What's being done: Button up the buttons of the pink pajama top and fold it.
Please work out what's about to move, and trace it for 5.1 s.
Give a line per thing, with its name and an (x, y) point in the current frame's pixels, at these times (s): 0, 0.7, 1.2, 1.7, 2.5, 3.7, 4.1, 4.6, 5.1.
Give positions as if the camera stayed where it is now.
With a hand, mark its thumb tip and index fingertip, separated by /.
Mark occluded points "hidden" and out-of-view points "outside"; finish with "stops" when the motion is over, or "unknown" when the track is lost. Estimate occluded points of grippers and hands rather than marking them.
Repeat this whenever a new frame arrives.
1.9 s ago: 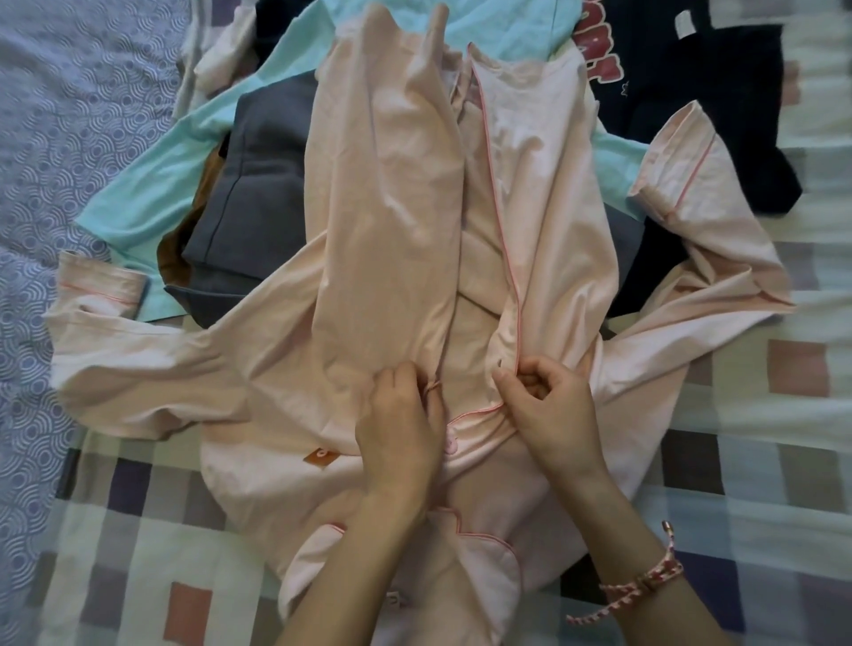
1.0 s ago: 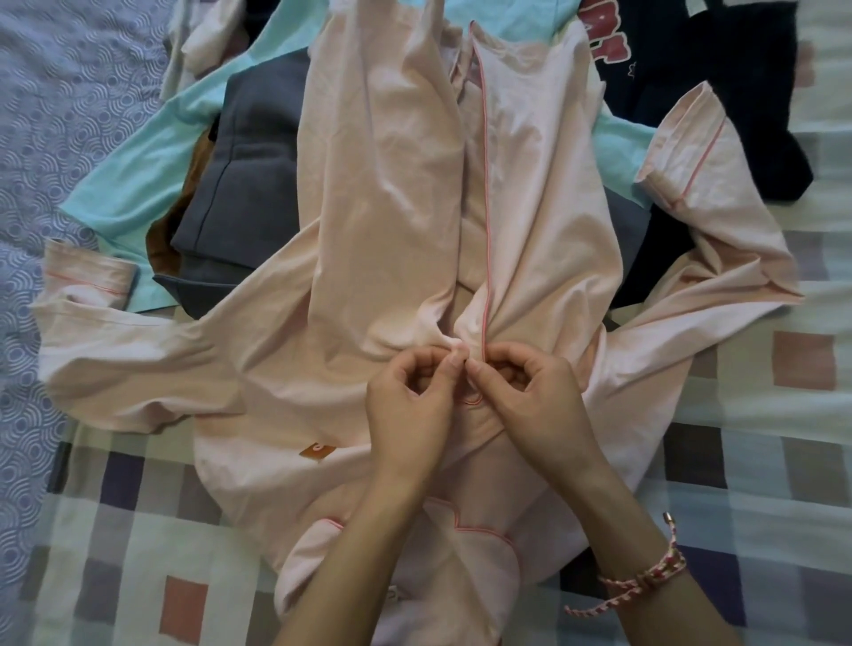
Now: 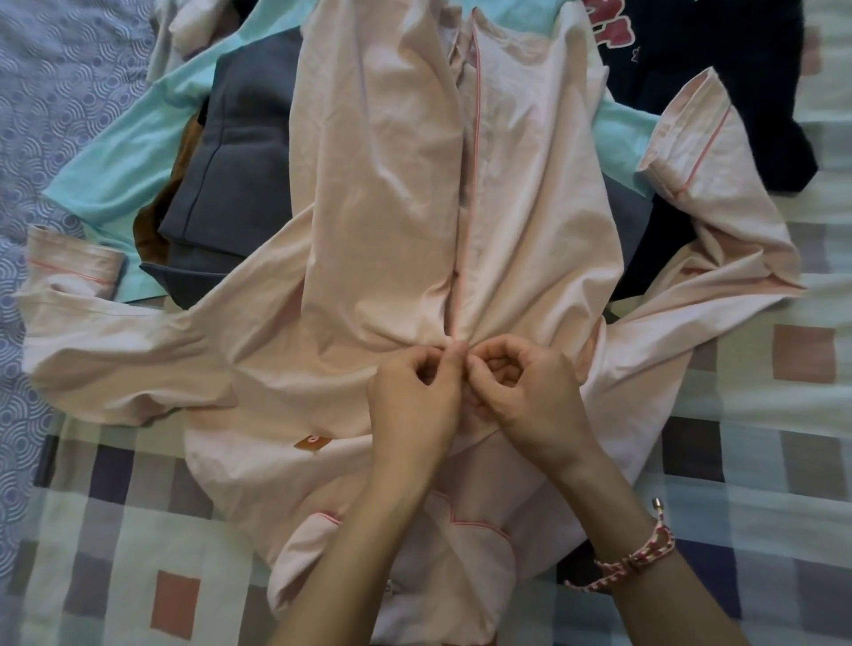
pink pajama top: (429, 309) (467, 310) (459, 289) (441, 300) (457, 308) (498, 307) (490, 319) (462, 256) (447, 253)
left hand: (461, 335)/(468, 371) (455, 252)/(456, 244) (446, 258)/(415, 241) (417, 258)/(414, 250) (425, 263)/(409, 268) (499, 274)/(505, 287) (493, 277)/(506, 289) (476, 248)/(485, 276) (475, 249)/(489, 278)
right hand: (460, 359)/(462, 364) (476, 259)/(476, 258) (460, 269)/(489, 259) (454, 262)/(489, 254) (494, 263)/(490, 275) (518, 278)/(494, 278) (502, 278)/(496, 278) (484, 285)/(478, 287) (482, 268)/(483, 283)

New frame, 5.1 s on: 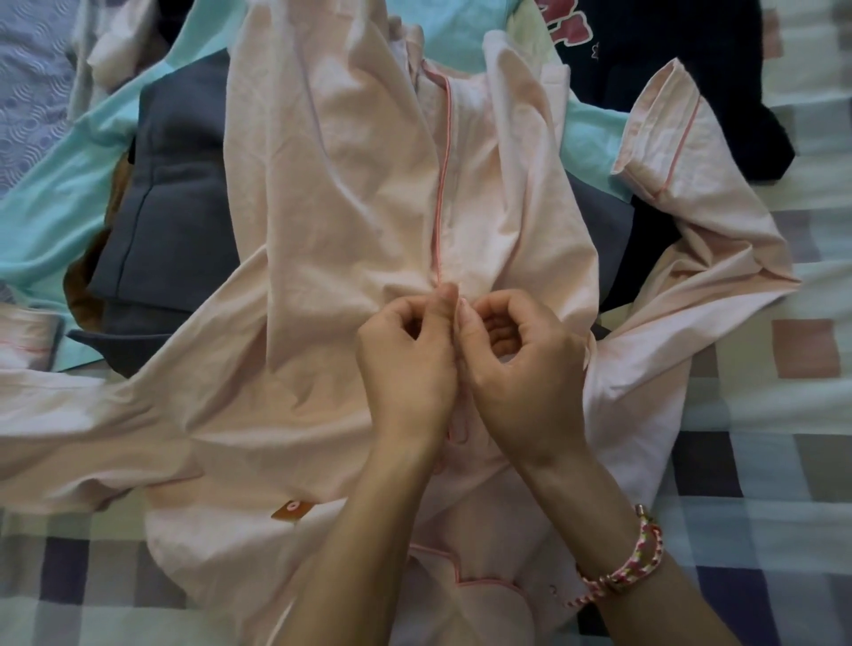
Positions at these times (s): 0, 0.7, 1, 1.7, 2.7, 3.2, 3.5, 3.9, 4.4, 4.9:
pink pajama top: (419, 286) (454, 347) (415, 345) (419, 330) (428, 324) (419, 330) (421, 328) (420, 331) (420, 315) (376, 291)
left hand: (449, 278)/(468, 308) (472, 136)/(402, 117) (390, 118)/(374, 142) (409, 185)/(406, 168) (431, 187)/(411, 180) (428, 199)/(401, 173) (440, 181)/(431, 189) (387, 139)/(396, 173) outside/(202, 24) outside
right hand: (460, 300)/(463, 316) (508, 245)/(498, 226) (443, 193)/(450, 207) (461, 191)/(451, 193) (438, 187)/(432, 186) (435, 208)/(429, 209) (435, 197)/(436, 206) (456, 200)/(447, 200) (658, 22)/(640, 42) outside/(590, 31)

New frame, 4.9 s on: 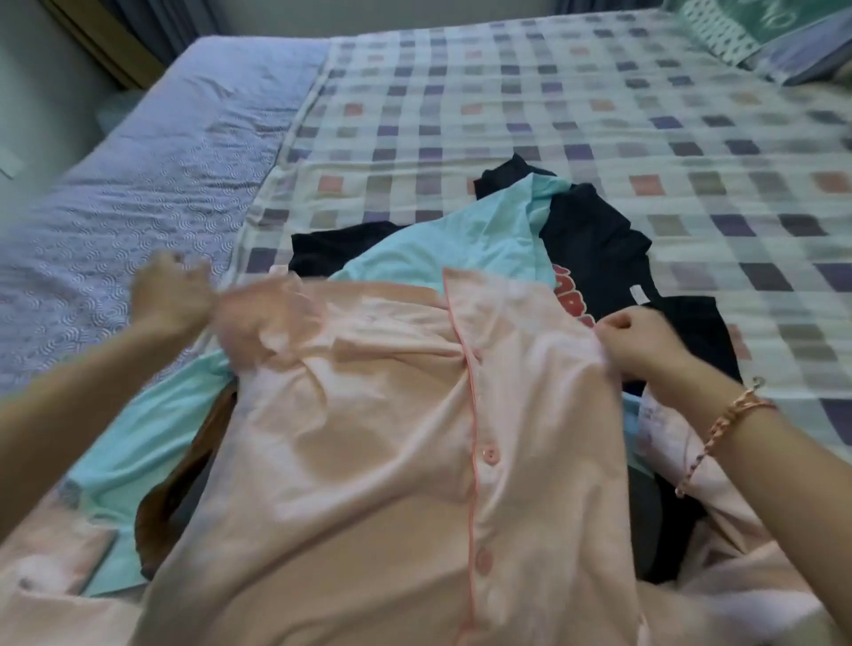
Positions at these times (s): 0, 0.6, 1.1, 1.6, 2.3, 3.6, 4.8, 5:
pink pajama top: (426, 546) (417, 468) (415, 447) (417, 440) (411, 410) (415, 540) (395, 566) (410, 574)
left hand: (205, 254)/(188, 254) (327, 288)/(320, 303) (258, 255)/(225, 260) (277, 298)/(270, 305) (212, 182)/(196, 180) outside outside outside
right hand: (602, 323)/(600, 343) (532, 290)/(522, 307) (576, 253)/(568, 283) (560, 263)/(553, 288) (539, 169)/(561, 177) outside outside outside

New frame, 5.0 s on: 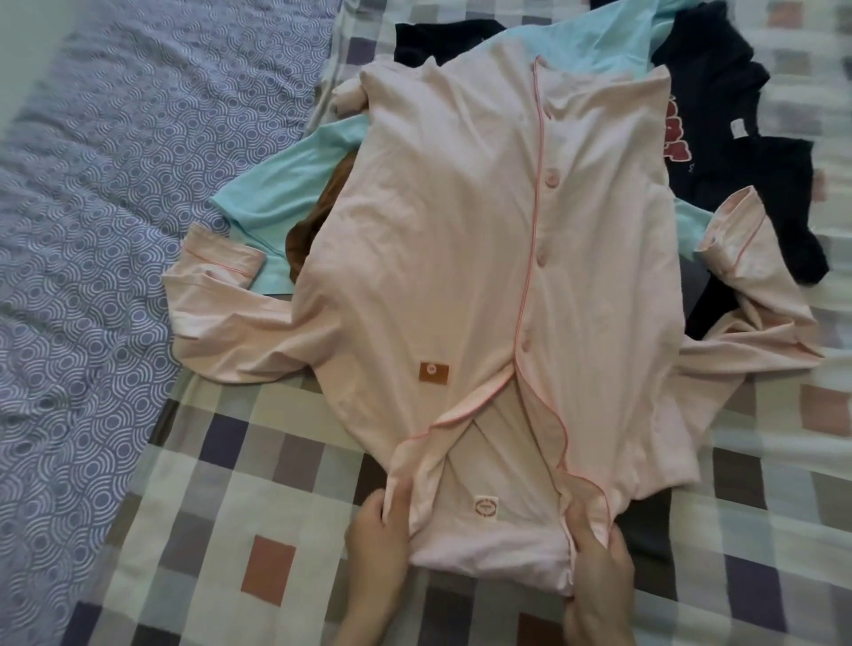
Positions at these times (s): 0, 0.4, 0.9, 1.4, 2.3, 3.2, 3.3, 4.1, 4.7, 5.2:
pink pajama top: (499, 306) (507, 305) (472, 302) (496, 311) (488, 308) (503, 295) (507, 298) (491, 309) (500, 318) (498, 317)
left hand: (404, 475)/(402, 521) (240, 348)/(279, 364) outside (395, 466)/(405, 459) (511, 385)/(512, 359) (615, 426)/(597, 397) (638, 426)/(616, 388) (534, 307)/(500, 274) (382, 344)/(353, 346) (371, 304)/(374, 316)
right hand: (571, 498)/(573, 495) (516, 432)/(532, 426) (344, 387)/(348, 341) unknown

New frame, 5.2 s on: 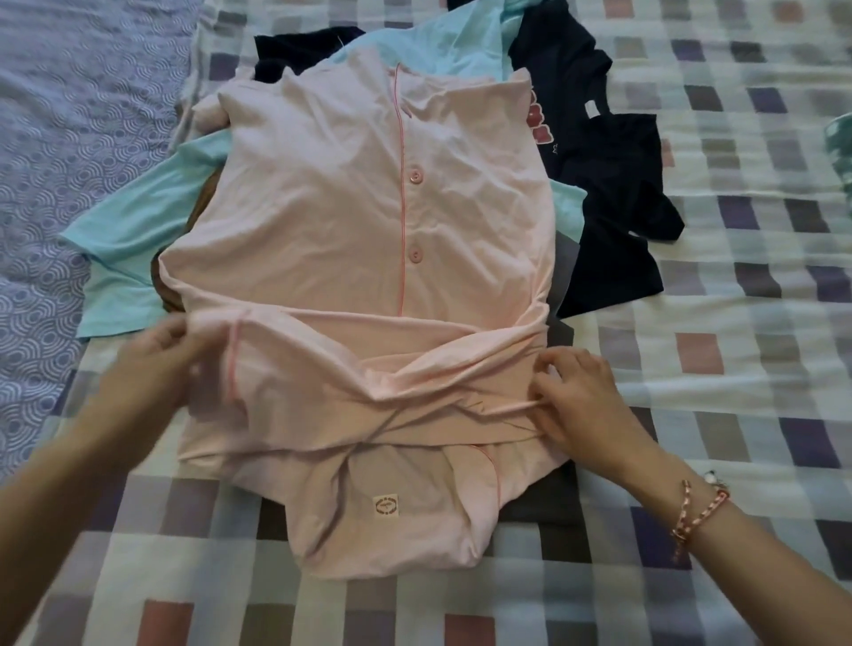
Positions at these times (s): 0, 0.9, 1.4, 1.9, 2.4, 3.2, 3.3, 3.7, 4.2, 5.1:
pink pajama top: (373, 313) (377, 314) (381, 332) (379, 561) (385, 413) (394, 584) (393, 583) (383, 576) (378, 572) (395, 552)
left hand: (227, 319)/(234, 331) (221, 331)/(206, 336) (229, 434)/(207, 456) outside (222, 515)/(214, 529) (179, 638)/(171, 598) (213, 566)/(198, 506) (156, 516)/(172, 510) (301, 431)/(302, 401) (174, 587)/(178, 602)
right hand: (534, 408)/(540, 399) (531, 327)/(558, 323) (530, 455)/(532, 442) outside/(614, 584) (565, 467)/(571, 475) (607, 592)/(609, 601) (561, 518)/(570, 488) (569, 448)/(581, 454) (456, 431)/(459, 431) (584, 492)/(590, 517)

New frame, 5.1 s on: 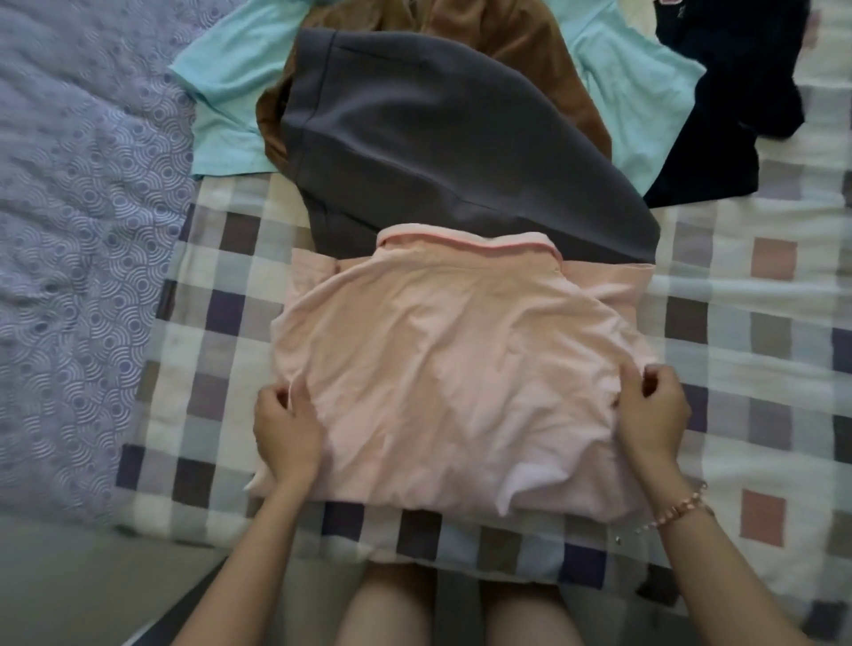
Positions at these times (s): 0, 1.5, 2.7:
pink pajama top: (463, 380) (465, 373) (359, 367)
left hand: (294, 376)/(294, 390) (246, 287)/(250, 289) (299, 386)/(288, 392)
right hand: (632, 358)/(632, 379) (649, 320)/(659, 340) (355, 377)/(363, 335)

